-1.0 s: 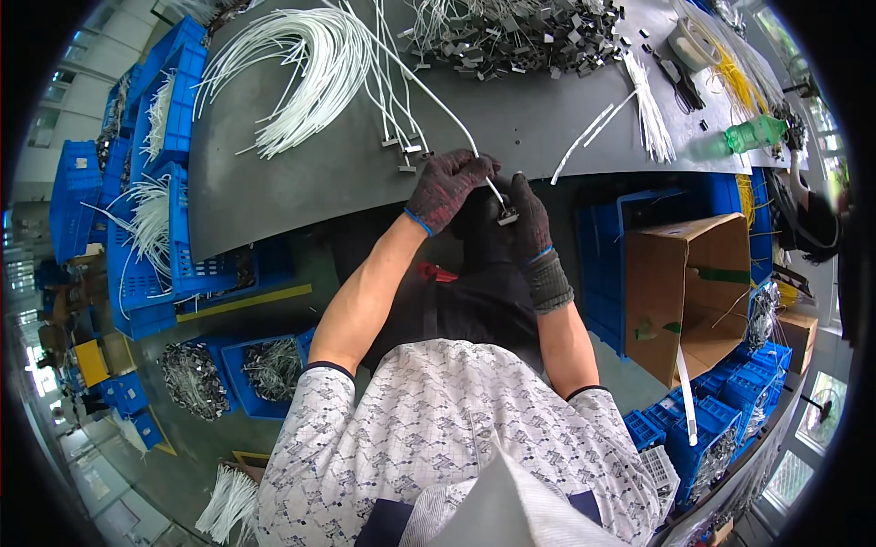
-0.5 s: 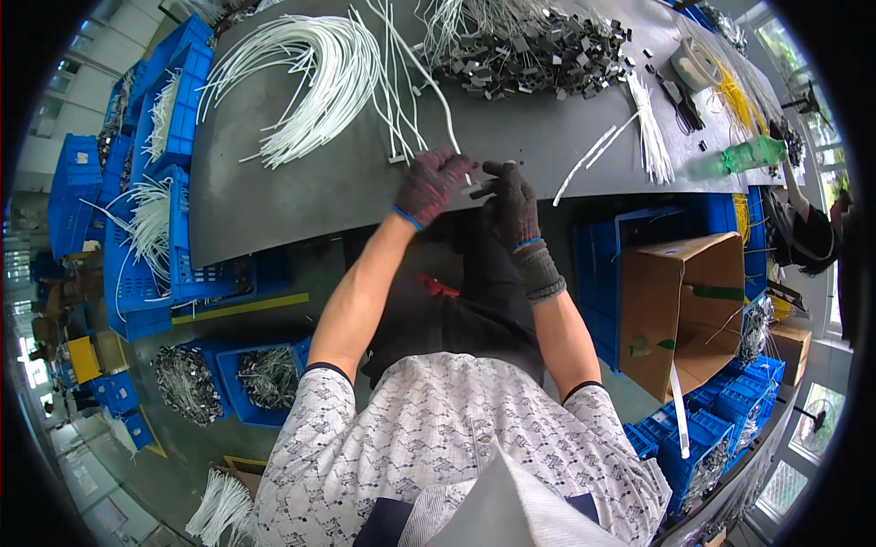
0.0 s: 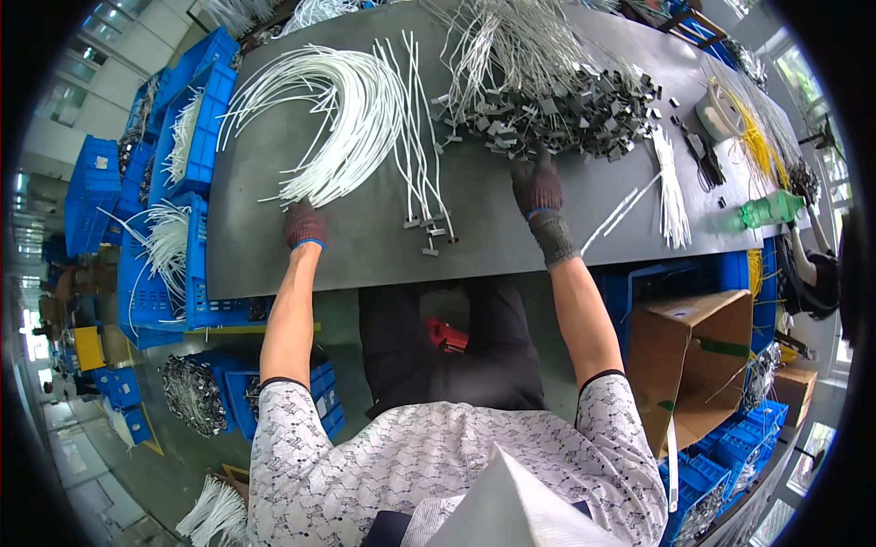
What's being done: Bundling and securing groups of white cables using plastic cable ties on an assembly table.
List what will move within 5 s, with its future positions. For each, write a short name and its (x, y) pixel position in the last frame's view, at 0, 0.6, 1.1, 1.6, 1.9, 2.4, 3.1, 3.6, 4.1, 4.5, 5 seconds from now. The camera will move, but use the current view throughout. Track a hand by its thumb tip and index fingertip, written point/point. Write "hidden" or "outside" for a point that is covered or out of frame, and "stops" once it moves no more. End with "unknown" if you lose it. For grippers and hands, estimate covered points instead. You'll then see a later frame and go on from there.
white cable sleeve: hidden (359, 188) (93, 199) (435, 169) (449, 141) (452, 124) (432, 187) (459, 132) (433, 142) stops
thin wire with metal end: hidden (539, 161) (519, 165) (565, 258) (536, 243) (533, 292) (516, 307) (496, 253) (463, 216) stops
white cable sleeve: hidden hidden hidden hidden hidden hidden hidden hidden hidden (384, 177) (116, 170)
thin wire with metal end: hidden hidden hidden hidden hidden hidden hidden hidden (529, 163) (546, 187) (548, 257)
left hand: (316, 209)/(308, 199) (344, 255)/(345, 259) (142, 358)/(139, 323) (464, 211)/(466, 204) (511, 186)/(512, 189) (513, 227)/(511, 231) (483, 231)/(490, 237) (498, 238)/(500, 240) (318, 215)/(315, 209) (348, 249)/(350, 247) (191, 297)/(188, 242)
right hand: (520, 161)/(535, 144) (524, 170)/(538, 164) (511, 192)/(508, 200) (555, 393)/(554, 391) (551, 370)/(550, 370) (554, 389)/(553, 388) (522, 301)/(520, 286) (499, 241)/(502, 232) (515, 178)/(529, 183) (550, 264)/(546, 259) (563, 387)/(559, 384)

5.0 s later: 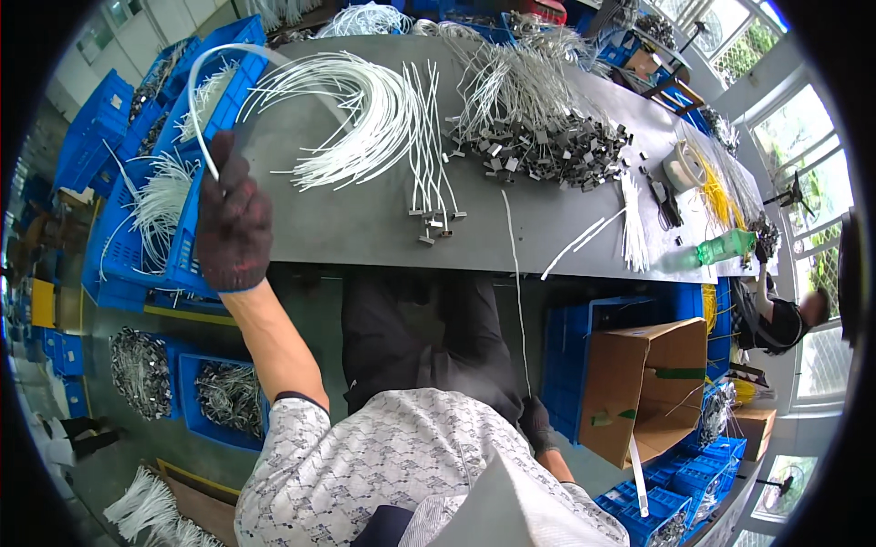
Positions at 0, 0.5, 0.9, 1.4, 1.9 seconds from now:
white cable sleeve: (226, 48) (442, 143) (459, 134) (540, 136) (429, 140)
thin wire with metal end: (517, 280) (485, 245) (493, 291) (470, 325) (489, 284)
left hand: (235, 189)/(249, 143) (471, 176)/(472, 176) (490, 201)/(489, 203) (492, 235)/(493, 241) (429, 162)/(429, 169)
right hand: (524, 403)/(520, 401) (525, 364)/(523, 361) (524, 383)/(522, 382) (525, 367)/(522, 363) (557, 356)/(558, 345)

